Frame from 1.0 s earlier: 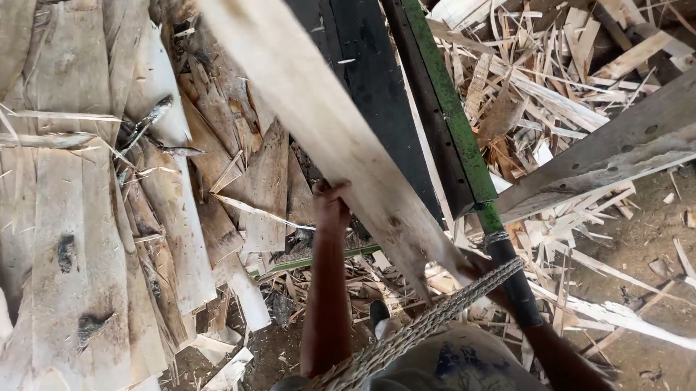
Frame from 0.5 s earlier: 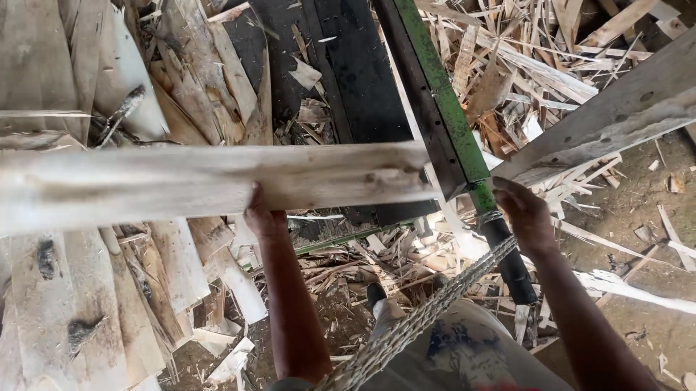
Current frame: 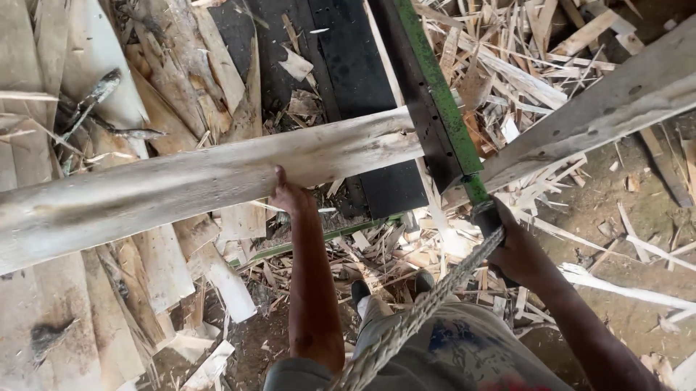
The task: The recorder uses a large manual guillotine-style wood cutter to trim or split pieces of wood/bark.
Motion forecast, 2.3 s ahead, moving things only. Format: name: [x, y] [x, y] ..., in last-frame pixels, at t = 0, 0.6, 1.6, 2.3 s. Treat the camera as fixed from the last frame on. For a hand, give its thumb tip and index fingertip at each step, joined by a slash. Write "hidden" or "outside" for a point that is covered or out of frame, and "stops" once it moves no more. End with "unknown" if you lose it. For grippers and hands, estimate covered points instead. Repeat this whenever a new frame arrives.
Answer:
long pale wood veneer strip: [190, 185] [213, 189] [234, 241] [233, 251]
green cutter blade lever with black handle: [444, 114] [437, 107] [448, 71] hidden
left hand: [277, 168]/[282, 175] [288, 165]/[299, 180] [306, 256]/[310, 246] [301, 273]/[304, 264]
right hand: [478, 248]/[483, 201] [474, 239]/[481, 208] [459, 256]/[456, 238] [416, 276]/[414, 243]

